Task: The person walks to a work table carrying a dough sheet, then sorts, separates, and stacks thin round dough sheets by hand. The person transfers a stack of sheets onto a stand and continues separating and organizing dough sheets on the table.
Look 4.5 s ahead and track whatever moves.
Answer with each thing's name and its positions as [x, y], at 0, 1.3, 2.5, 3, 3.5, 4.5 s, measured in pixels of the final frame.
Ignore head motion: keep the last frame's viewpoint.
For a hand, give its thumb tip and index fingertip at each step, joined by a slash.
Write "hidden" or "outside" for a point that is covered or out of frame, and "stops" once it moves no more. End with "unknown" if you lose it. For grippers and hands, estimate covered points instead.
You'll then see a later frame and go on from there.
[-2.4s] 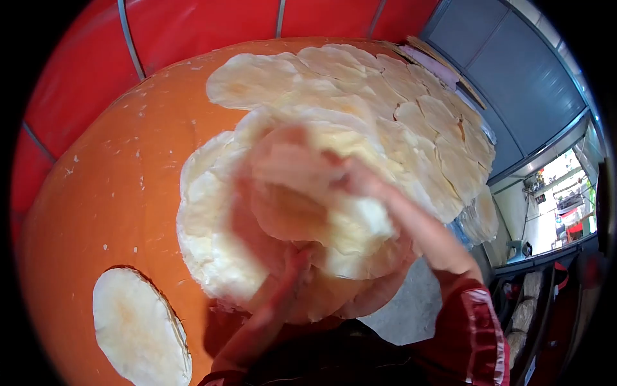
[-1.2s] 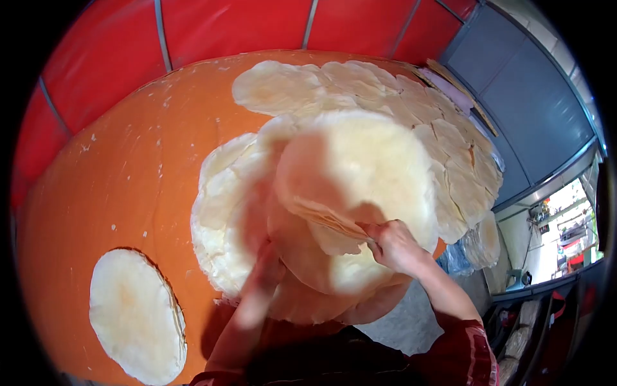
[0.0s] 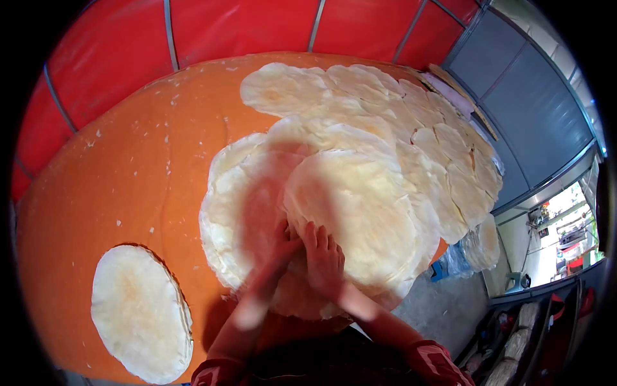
bunch of thin round dough sheets: [352, 212] [342, 211] [378, 162] [356, 194] [393, 155] [271, 261]
left hand: [305, 237]/[299, 220] [283, 232]/[300, 228] [312, 232]/[309, 235] [312, 229]/[316, 220] [324, 220]/[346, 229] [226, 300]/[210, 282]
right hand: [314, 255]/[318, 223] [333, 252]/[325, 229] [382, 211]/[368, 183] [326, 241]/[329, 215] [439, 151]/[433, 118] [350, 240]/[346, 222]

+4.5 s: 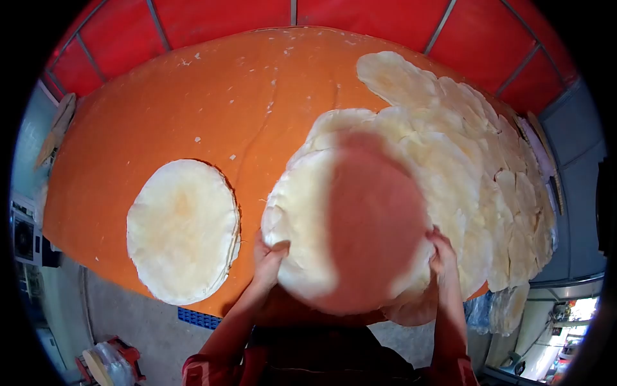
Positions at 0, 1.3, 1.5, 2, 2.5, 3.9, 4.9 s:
bunch of thin round dough sheets: [347, 230] [337, 238] [344, 231] [182, 223] [193, 228] [180, 225] [180, 225]
bunch of thin round dough sheets: hidden hidden hidden hidden hidden [475, 175] [366, 181]
left hand: [286, 249]/[277, 226] [270, 240]/[262, 224] [254, 230]/[249, 213] [124, 249]/[121, 239] [143, 252]/[131, 237] [332, 258]/[329, 250] [330, 229]/[335, 227]
right hand: [421, 242]/[422, 224] [400, 255]/[404, 244] [400, 243]/[408, 225] [223, 199]/[226, 186] [224, 222]/[239, 197] [518, 202]/[500, 185] [342, 245]/[348, 223]

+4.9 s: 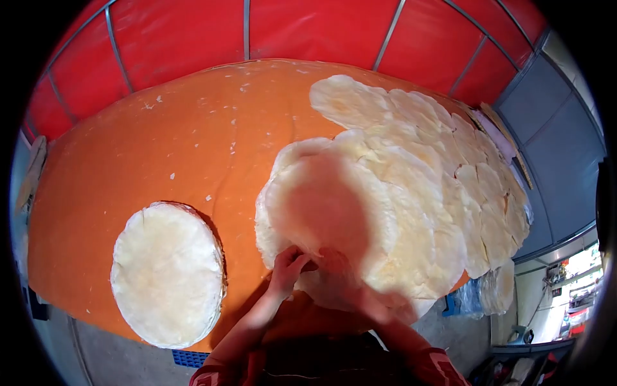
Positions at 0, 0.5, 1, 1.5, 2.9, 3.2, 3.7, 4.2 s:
bunch of thin round dough sheets: [330, 207] [421, 151] [387, 233] [441, 159] [410, 180] [403, 189] [403, 181] [439, 129]
left hand: [305, 256]/[309, 253] [330, 253]/[330, 253] [354, 264]/[363, 256] [294, 247]/[288, 242] [361, 193]/[365, 193] [367, 193]/[366, 196] [376, 189]/[370, 186] [331, 180]/[320, 177]
right hand: [319, 268]/[320, 248] [461, 198]/[446, 173] [368, 289]/[369, 274] [465, 219]/[461, 194] [398, 213]/[396, 203] [384, 216]/[387, 204] [385, 217]/[390, 201] [462, 150]/[459, 143]

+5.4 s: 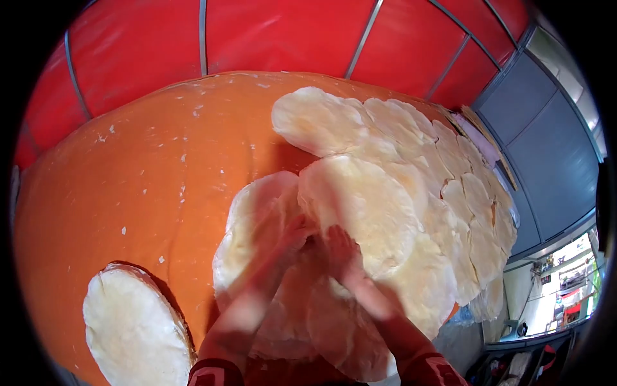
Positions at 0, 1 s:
bunch of thin round dough sheets: [358, 214] [307, 312]
left hand: [315, 221]/[319, 215] [247, 330]/[235, 313]
right hand: [334, 246]/[334, 226] [379, 316]/[383, 303]

